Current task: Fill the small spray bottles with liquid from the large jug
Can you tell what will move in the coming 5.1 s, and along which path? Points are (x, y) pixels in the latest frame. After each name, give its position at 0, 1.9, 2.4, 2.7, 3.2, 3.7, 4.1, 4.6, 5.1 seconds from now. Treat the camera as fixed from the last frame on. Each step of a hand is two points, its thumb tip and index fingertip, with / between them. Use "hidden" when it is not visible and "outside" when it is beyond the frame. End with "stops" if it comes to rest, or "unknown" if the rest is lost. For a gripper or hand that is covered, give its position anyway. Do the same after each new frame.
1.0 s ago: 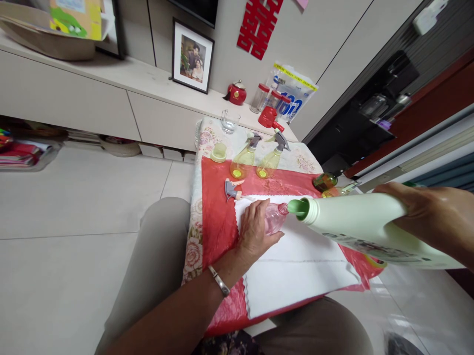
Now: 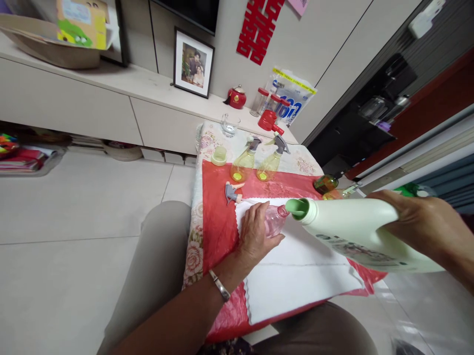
large pale green detergent jug: (363, 232) (348, 212) stops
grey spray head with pink trigger: (232, 191) hidden hidden (228, 172) (447, 164) (373, 185) (311, 204) (313, 202) (308, 206)
right hand: (385, 223)/(368, 204) (217, 204)/(224, 195) unknown

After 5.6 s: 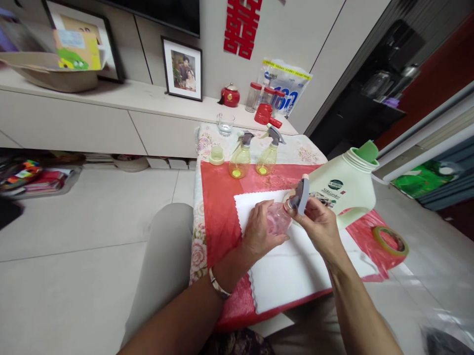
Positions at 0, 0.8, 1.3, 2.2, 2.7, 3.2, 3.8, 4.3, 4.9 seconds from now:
left hand: (284, 237)/(275, 201) (287, 211)/(293, 199) (289, 208)/(287, 203) (285, 208)/(287, 203) (291, 209)/(281, 196) stops

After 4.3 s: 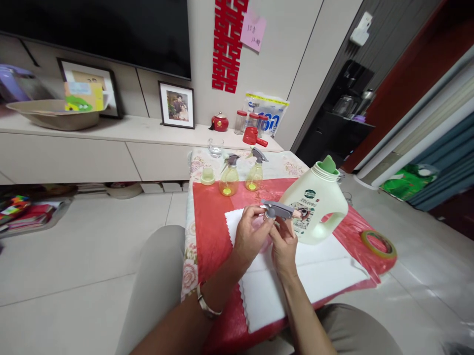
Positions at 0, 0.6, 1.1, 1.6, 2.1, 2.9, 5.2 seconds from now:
pink clear spray bottle: (264, 235) (264, 234) (263, 236) (260, 232) (270, 229) (274, 226) (346, 202)
grey spray head with pink trigger: (279, 210) (278, 211) (279, 211) (280, 211) (309, 204) (311, 194) (357, 189)
left hand: (269, 220)/(265, 213) (271, 220)/(264, 212) (258, 219)/(262, 213) unknown
right hand: (268, 223)/(269, 216) (268, 222)/(268, 216) (264, 223)/(268, 214) (254, 244)/(265, 215) (269, 240)/(280, 209) (277, 235)/(287, 204) (336, 203)/(361, 197)

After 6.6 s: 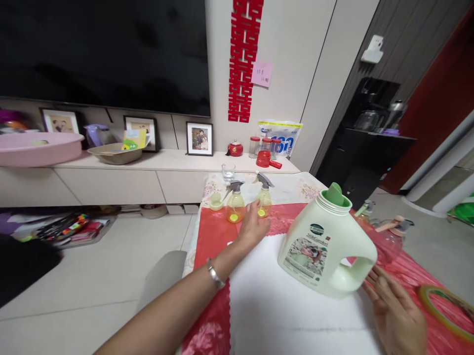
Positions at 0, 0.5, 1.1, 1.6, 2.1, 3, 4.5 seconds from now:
yellow clear spray bottle: (264, 202) (264, 199) (269, 207) (268, 260) (267, 266) hidden (272, 271)
grey spray head with green trigger: (264, 180) (263, 180) (269, 183) (267, 229) (272, 240) (270, 249) (282, 248)
left hand: (268, 221)/(262, 201) (271, 209)/(257, 188) (272, 218)/(263, 199) (271, 275)/(263, 247) (278, 276)/(264, 249) unknown
right hand: (374, 274)/(374, 267) (375, 277)/(373, 267) (373, 277)/(371, 267) (398, 293)/(407, 293) (272, 268)/(283, 251) (260, 260)/(279, 235) (269, 260)/(285, 228)

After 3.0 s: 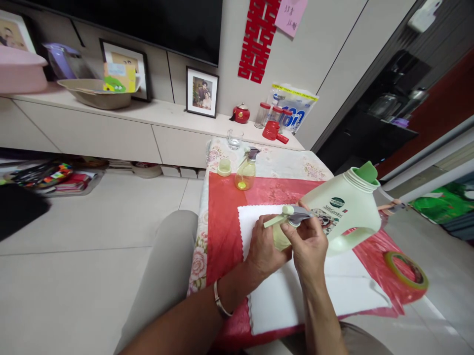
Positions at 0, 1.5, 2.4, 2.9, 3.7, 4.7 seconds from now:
yellow clear spray bottle: hidden (284, 234) (284, 232) (291, 239) (305, 267) (290, 243)
grey spray head with green trigger: (295, 215) (304, 215) (331, 205) (398, 158) (250, 216) (250, 216)
right hand: (282, 223)/(298, 204) (291, 225)/(304, 199) (311, 210)/(315, 194) (350, 164)/(355, 153) (256, 215)/(258, 214) (350, 230)/(355, 220)

